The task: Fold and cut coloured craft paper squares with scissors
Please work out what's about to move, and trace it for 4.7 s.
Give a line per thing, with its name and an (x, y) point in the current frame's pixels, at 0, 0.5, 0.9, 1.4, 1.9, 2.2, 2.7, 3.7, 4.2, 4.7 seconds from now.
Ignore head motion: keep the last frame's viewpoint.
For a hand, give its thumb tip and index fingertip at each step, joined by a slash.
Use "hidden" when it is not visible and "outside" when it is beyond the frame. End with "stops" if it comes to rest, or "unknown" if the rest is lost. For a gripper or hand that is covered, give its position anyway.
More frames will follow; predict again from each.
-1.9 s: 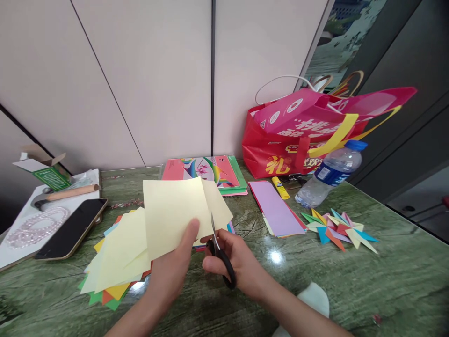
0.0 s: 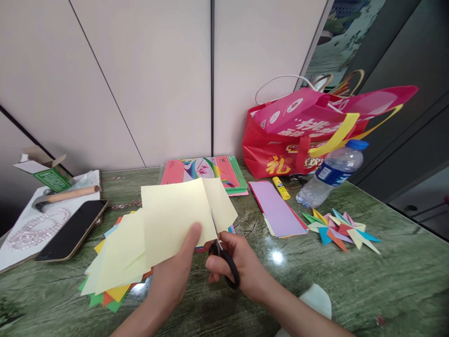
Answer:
black-handled scissors: (221, 251) (220, 250) (224, 248) (224, 248) (224, 247) (224, 246) (224, 247) (224, 246) (224, 245) (236, 239)
pale yellow paper sheet: (185, 219) (185, 219) (191, 220) (193, 220) (192, 220) (192, 221) (192, 221) (192, 221) (192, 221) (155, 190)
left hand: (194, 226)/(180, 211) (193, 226)/(180, 212) (197, 227)/(182, 213) (197, 226)/(181, 213) (197, 226)/(181, 212) (196, 226)/(180, 213) (196, 225)/(181, 213) (196, 225)/(184, 214) (197, 227)/(183, 214) (168, 204)/(168, 225)
right hand: (206, 263)/(206, 252) (205, 263)/(208, 252) (206, 262)/(205, 243) (210, 263)/(208, 239) (207, 264)/(205, 240) (207, 264)/(207, 240) (207, 260)/(211, 246) (208, 257)/(209, 248) (210, 254)/(212, 253) (217, 246)/(218, 234)

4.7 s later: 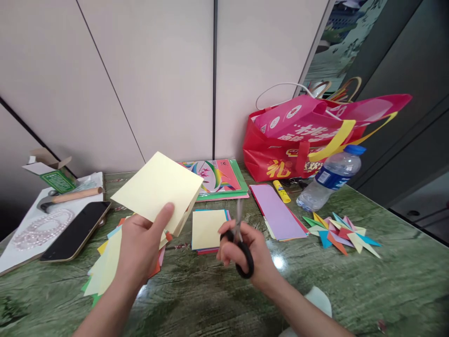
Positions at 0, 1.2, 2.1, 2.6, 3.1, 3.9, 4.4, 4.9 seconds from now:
black-handled scissors: (238, 240) (245, 228) (216, 257) (221, 252) stops
pale yellow paper sheet: (160, 192) (209, 214) (182, 209) hidden hidden (182, 216) stops
left hand: (173, 205)/(172, 226) (219, 236)/(216, 219) (195, 219)/(198, 218) unknown
right hand: (220, 246)/(221, 235) (233, 221)/(235, 216) (204, 276)/(199, 258) (209, 265)/(209, 250) (207, 270)/(204, 255) (207, 282)/(204, 255) (207, 280)/(205, 256) (206, 276)/(206, 255)

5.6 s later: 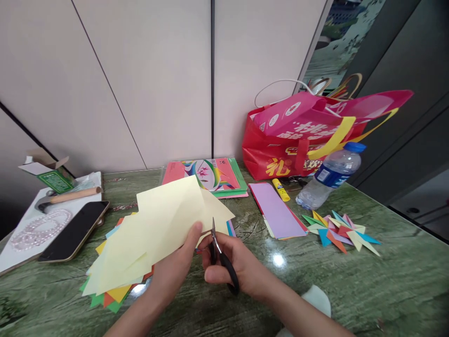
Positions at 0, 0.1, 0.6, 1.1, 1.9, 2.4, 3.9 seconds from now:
pale yellow paper sheet: (178, 215) (178, 215) (177, 215) (178, 215) (178, 215) (190, 220) (189, 218)
left hand: (196, 224)/(186, 212) (197, 224)/(187, 212) (197, 225)/(186, 212) (197, 224)/(190, 215) (197, 226)/(194, 219) stops
right hand: (204, 282)/(203, 254) (203, 282)/(203, 254) (204, 277)/(204, 257) (203, 278)/(204, 258) (202, 272)/(207, 262) (206, 267)/(203, 245) (205, 262)/(208, 250)

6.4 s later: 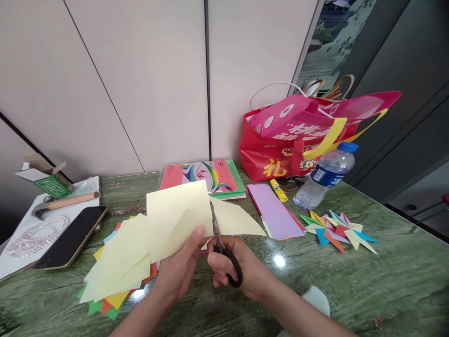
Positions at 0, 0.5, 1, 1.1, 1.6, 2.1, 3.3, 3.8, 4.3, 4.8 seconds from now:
black-handled scissors: (221, 246) (212, 267) (216, 251) (217, 249) (226, 238) (228, 237) (226, 238) (227, 234) (232, 238) (232, 240)
pale yellow paper sheet: (192, 218) (187, 206) (123, 236) (122, 240) (119, 254) stops
pale yellow paper sheet: hidden (204, 232) (204, 232) (204, 232) (204, 232) (204, 232) (207, 230) (197, 220) (181, 254) (190, 244)
left hand: (205, 228)/(206, 216) (187, 216)/(187, 204) (122, 222)/(121, 195) unknown
right hand: (208, 257)/(213, 263) (196, 287)/(206, 281) (198, 262)/(206, 262) (201, 256)/(208, 257) (209, 237)/(213, 240) (211, 233)/(214, 230) (211, 241)/(218, 230) (213, 230)/(218, 227) (225, 221)/(213, 230) (212, 242)/(213, 230)

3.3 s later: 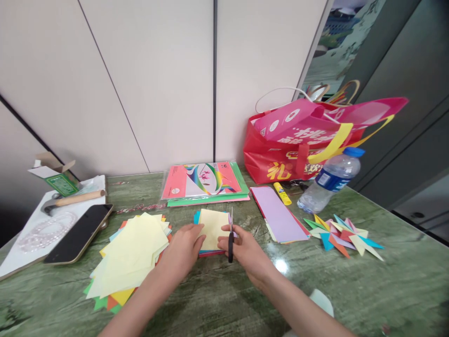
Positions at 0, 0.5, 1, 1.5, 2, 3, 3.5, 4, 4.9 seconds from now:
black-handled scissors: (231, 238) (233, 234) (238, 238) (238, 240) (240, 238) (250, 227) (227, 251) (219, 266) (220, 264)
pale yellow paper sheet: (213, 229) (204, 218) (191, 251) (199, 241) (195, 245) (200, 217) (182, 201) (195, 209) (193, 213)
left hand: (202, 235)/(206, 229) (194, 219)/(195, 217) (181, 218)/(182, 220) (191, 222)/(196, 213) (181, 205)/(188, 201) (197, 220)/(197, 214) (190, 209)/(185, 195) (206, 221)/(199, 207) (207, 224)/(202, 215)
right hand: (217, 241)/(223, 230) (219, 230)/(223, 226) (232, 221)/(219, 229) (219, 241)/(219, 229) (221, 239)/(216, 230) (231, 222)/(237, 218) (211, 261)/(206, 244) (204, 290)/(203, 271) (204, 289)/(205, 271)

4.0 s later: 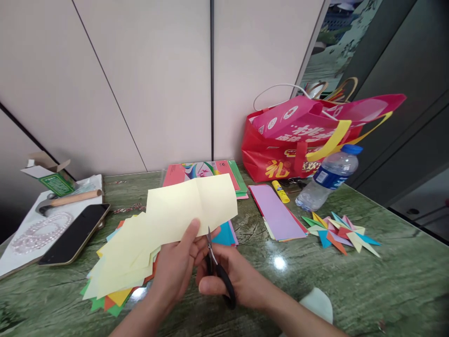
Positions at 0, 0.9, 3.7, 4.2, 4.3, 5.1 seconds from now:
pale yellow paper sheet: (192, 209) (190, 212) (190, 218) stops
left hand: (203, 220)/(197, 206) (204, 223)/(200, 214) (198, 225)/(194, 219) (197, 224)/(187, 217) stops
right hand: (200, 290)/(200, 271) (201, 290)/(202, 271) (201, 285)/(203, 265) (202, 281)/(203, 262) (201, 283)/(203, 263) (199, 280)/(205, 266)

